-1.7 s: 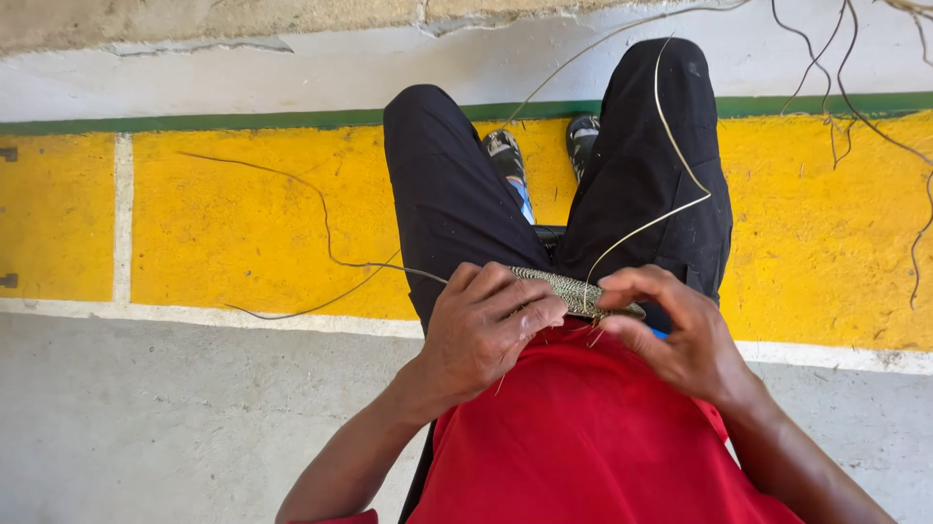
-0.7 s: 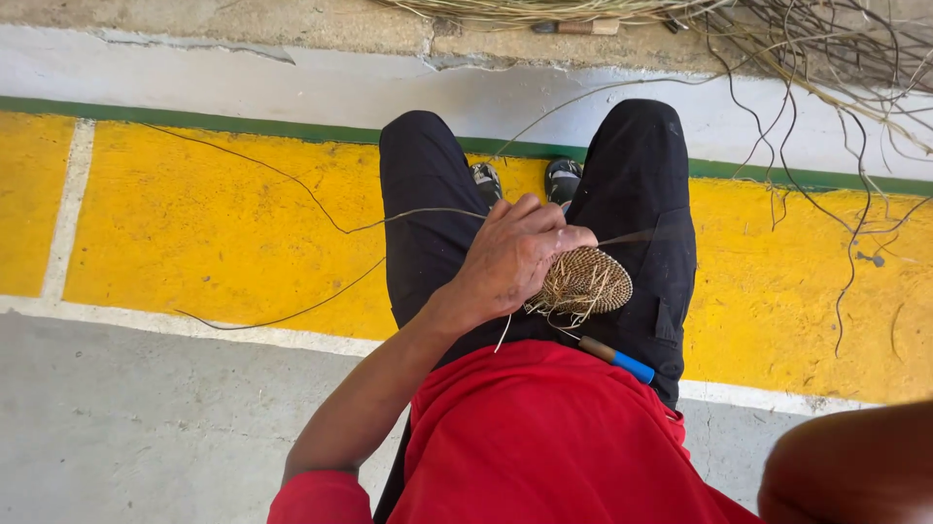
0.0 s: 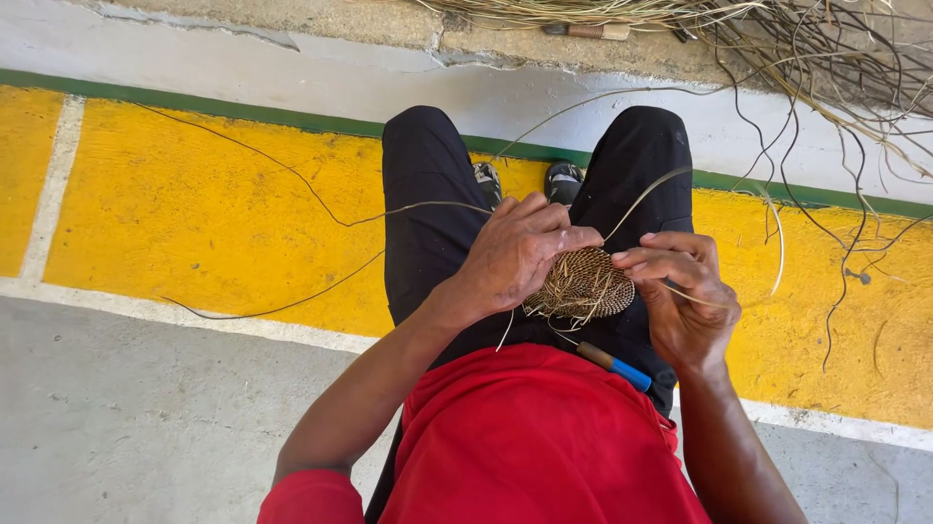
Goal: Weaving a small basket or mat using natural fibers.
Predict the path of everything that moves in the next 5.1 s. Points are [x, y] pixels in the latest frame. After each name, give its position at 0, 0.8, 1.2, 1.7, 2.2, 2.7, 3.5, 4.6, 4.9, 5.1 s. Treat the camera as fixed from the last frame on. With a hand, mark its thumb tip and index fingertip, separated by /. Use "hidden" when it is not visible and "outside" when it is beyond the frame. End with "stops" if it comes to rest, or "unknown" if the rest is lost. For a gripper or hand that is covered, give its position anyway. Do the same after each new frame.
small round woven fiber mat: [579, 282] [572, 288] [570, 294] [581, 299] [584, 296] [599, 293] [584, 292] [580, 285] stops
pale fiber weaving strand: [744, 186] [762, 253] [625, 423] [560, 201] [581, 228] [586, 202] [699, 283] [730, 180] [719, 210] [686, 225]
left hand: [562, 248]/[599, 235] [570, 263]/[597, 241] [541, 270]/[590, 260] [561, 274]/[570, 256] [550, 277]/[567, 266] [571, 279]/[589, 268] [555, 259]/[592, 248] [558, 252]/[594, 243] stops
right hand: [623, 271]/[633, 270] [600, 268]/[604, 261] [583, 252]/[566, 247] [645, 151]/[627, 148] [590, 211]/[594, 192] [583, 19]/outside [694, 211]/[687, 209] [619, 278]/[625, 274] [605, 270]/[611, 269] [597, 271]/[599, 265]

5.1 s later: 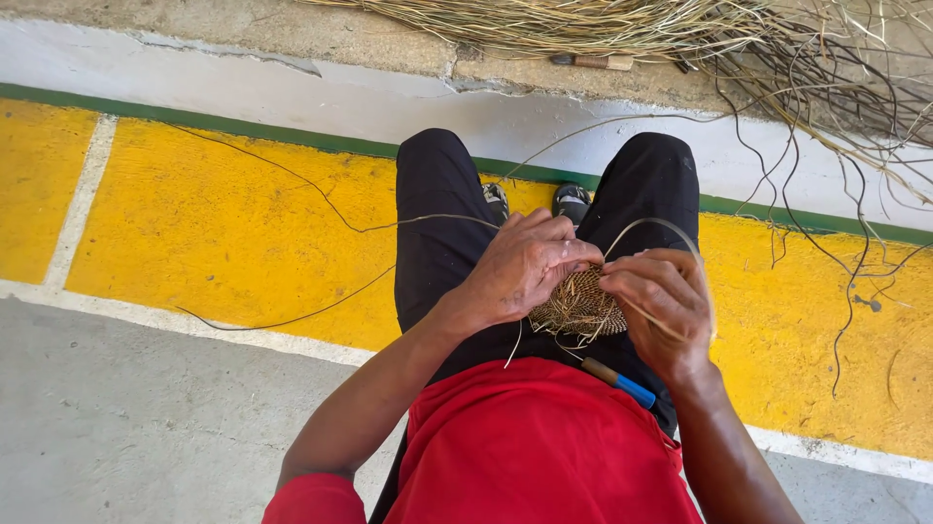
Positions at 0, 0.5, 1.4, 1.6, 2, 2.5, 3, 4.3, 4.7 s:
small round woven fiber mat: [579, 300] [586, 320] [583, 307] [582, 304] [583, 311] [589, 309] [579, 300] stops
pale fiber weaving strand: [688, 243] [620, 416] [607, 213] [641, 221] [646, 222] [601, 244] [644, 160] hidden [709, 287]
left hand: [571, 268]/[602, 255] [562, 299]/[605, 283] [574, 285]/[573, 281] [575, 289]/[581, 282] [564, 296]/[592, 284] [563, 296]/[587, 287] [556, 268]/[583, 265] [565, 255]/[586, 253] [560, 259]/[590, 251]
right hand: [601, 286]/[604, 279] [599, 285]/[588, 277] [591, 258]/[602, 262] [604, 269]/[614, 280] [599, 262]/[584, 256] [619, 141]/[603, 143] [764, 306]/[787, 309] unknown

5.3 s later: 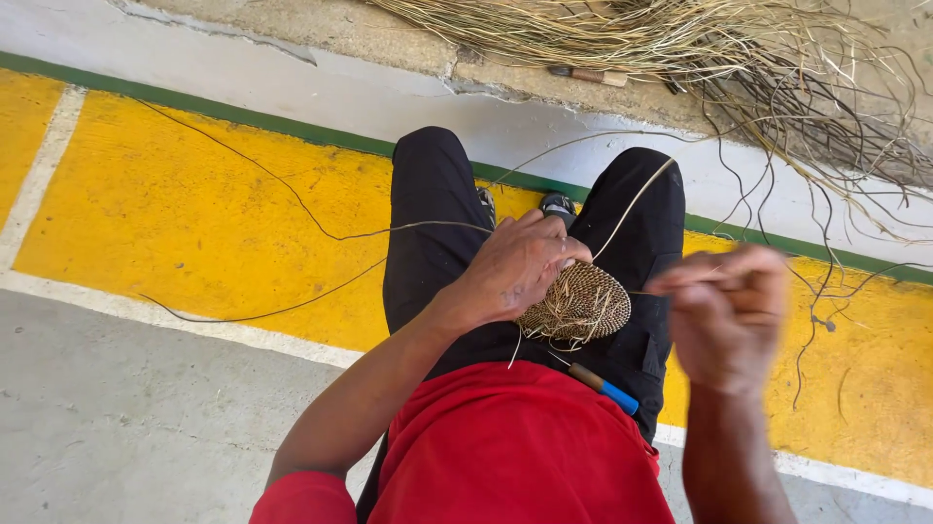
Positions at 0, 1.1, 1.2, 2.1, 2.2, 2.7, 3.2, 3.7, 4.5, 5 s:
small round woven fiber mat: [574, 301] [566, 303] [565, 301] [549, 317] [549, 317] [561, 321] [577, 322] stops
pale fiber weaving strand: [663, 167] [682, 227] [687, 231] [645, 480] [637, 485] [649, 471] [619, 265] [640, 206] [634, 250] [672, 260]
left hand: [563, 261]/[587, 258] [568, 280]/[587, 261] [561, 284]/[588, 262] [543, 352]/[557, 343] [540, 353]/[558, 342] [556, 342]/[566, 321] [567, 337]/[574, 322] [577, 316]/[591, 302] [578, 305]/[602, 295] [578, 307]/[603, 301]
right hand: [705, 286]/[728, 274] [581, 282]/[588, 275] [583, 285]/[591, 279] [568, 369]/[586, 351] [568, 370]/[585, 351] [589, 347]/[585, 336] [658, 227]/[659, 226] [594, 291]/[593, 286] [617, 297]/[606, 288] [829, 187]/[809, 185]

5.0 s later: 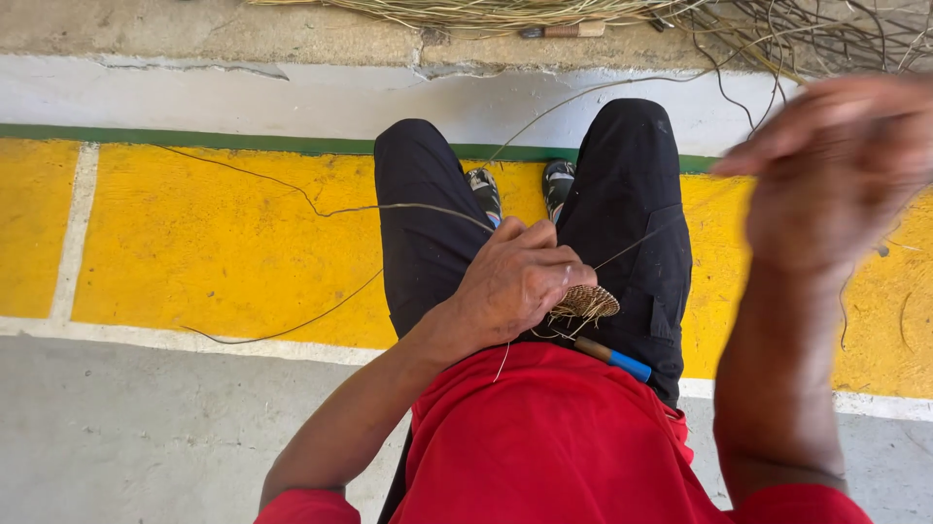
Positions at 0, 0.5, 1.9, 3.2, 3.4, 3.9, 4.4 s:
small round woven fiber mat: [574, 300] [570, 287] [570, 285] [562, 289] [562, 288] [562, 257] [578, 278]
blue-handled awl: [611, 357] [611, 357] [611, 357] [611, 357] [611, 357] [608, 345] [621, 320]
pale fiber weaving strand: [663, 229] hidden [742, 235] [643, 219] [663, 231] [673, 198] [729, 202]
left hand: [572, 289]/[597, 280] [562, 263]/[585, 256] [577, 259]/[597, 245] [565, 261]/[562, 251] [570, 260]/[563, 250] [559, 238]/[549, 218] [573, 272]/[566, 252]

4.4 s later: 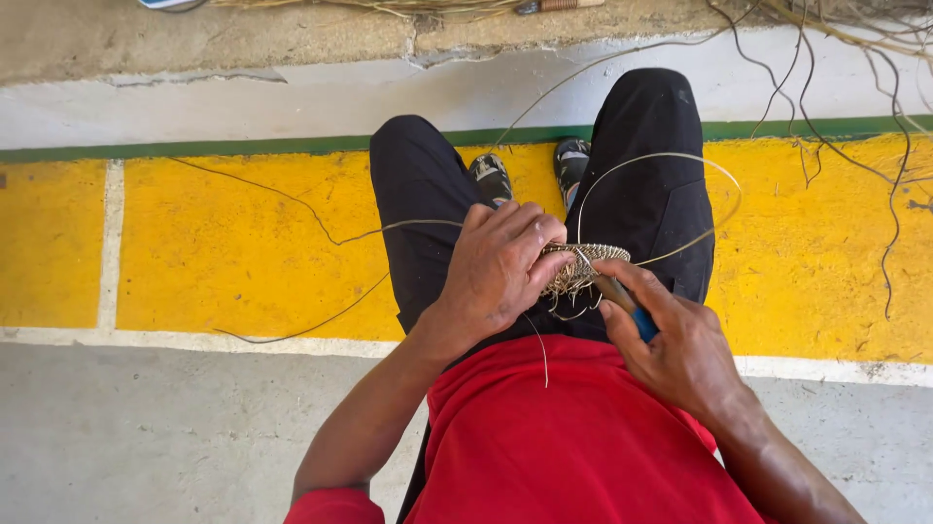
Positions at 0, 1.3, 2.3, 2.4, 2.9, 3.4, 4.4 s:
blue-handled awl: [624, 303] [618, 307] [619, 305] [618, 306] [624, 312] [616, 318] [617, 323]
pale fiber weaving strand: [725, 172] [704, 167] [723, 174] [714, 170] [726, 180] [720, 179] [719, 176]
left hand: [568, 260]/[558, 240] [571, 278]/[561, 255] [532, 299]/[502, 283] [530, 301]/[502, 278] [568, 277]/[557, 258] [566, 284]/[560, 269] [567, 291]/[565, 276]
right hand: [607, 311]/[606, 263] [596, 317]/[586, 266] [598, 316]/[587, 268] [601, 312]/[588, 265] [609, 322]/[602, 272] [602, 327]/[593, 277] [606, 332]/[591, 282]

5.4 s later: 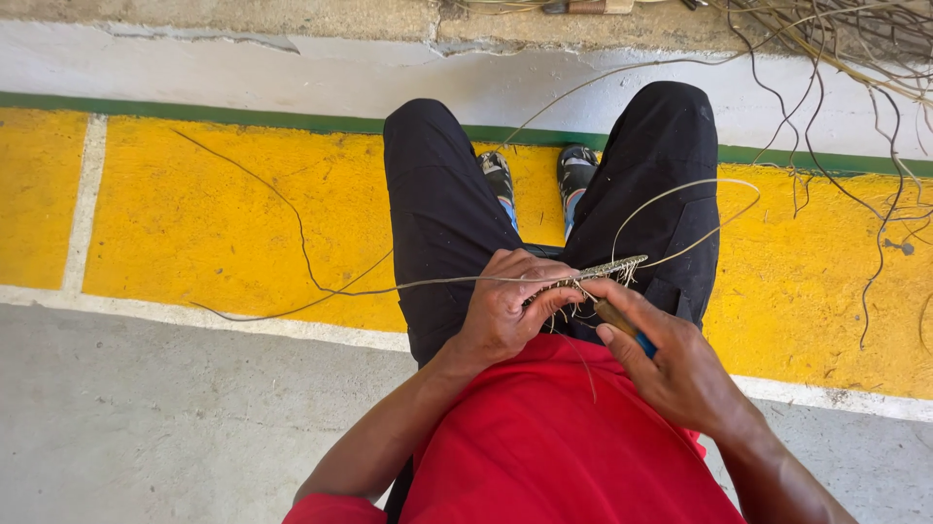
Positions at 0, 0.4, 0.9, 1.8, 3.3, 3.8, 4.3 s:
small round woven fiber mat: [580, 275] [585, 274] [586, 272] [588, 272] [578, 259] [568, 265] [560, 288]
pale fiber weaving strand: [744, 183] [758, 197] [755, 182] [746, 177] [725, 164] [750, 201] [712, 272]
left hand: [576, 301]/[574, 280] [575, 300]/[576, 275] [579, 302]/[578, 276] [581, 291]/[583, 266] [564, 275]/[557, 249] [534, 265]/[534, 245] [484, 342]/[465, 327]
right hand: [601, 335]/[590, 284] [605, 343]/[587, 285] [603, 337]/[596, 286] [612, 328]/[609, 285] [602, 327]/[592, 282] [625, 342]/[621, 313] [593, 316]/[599, 295]

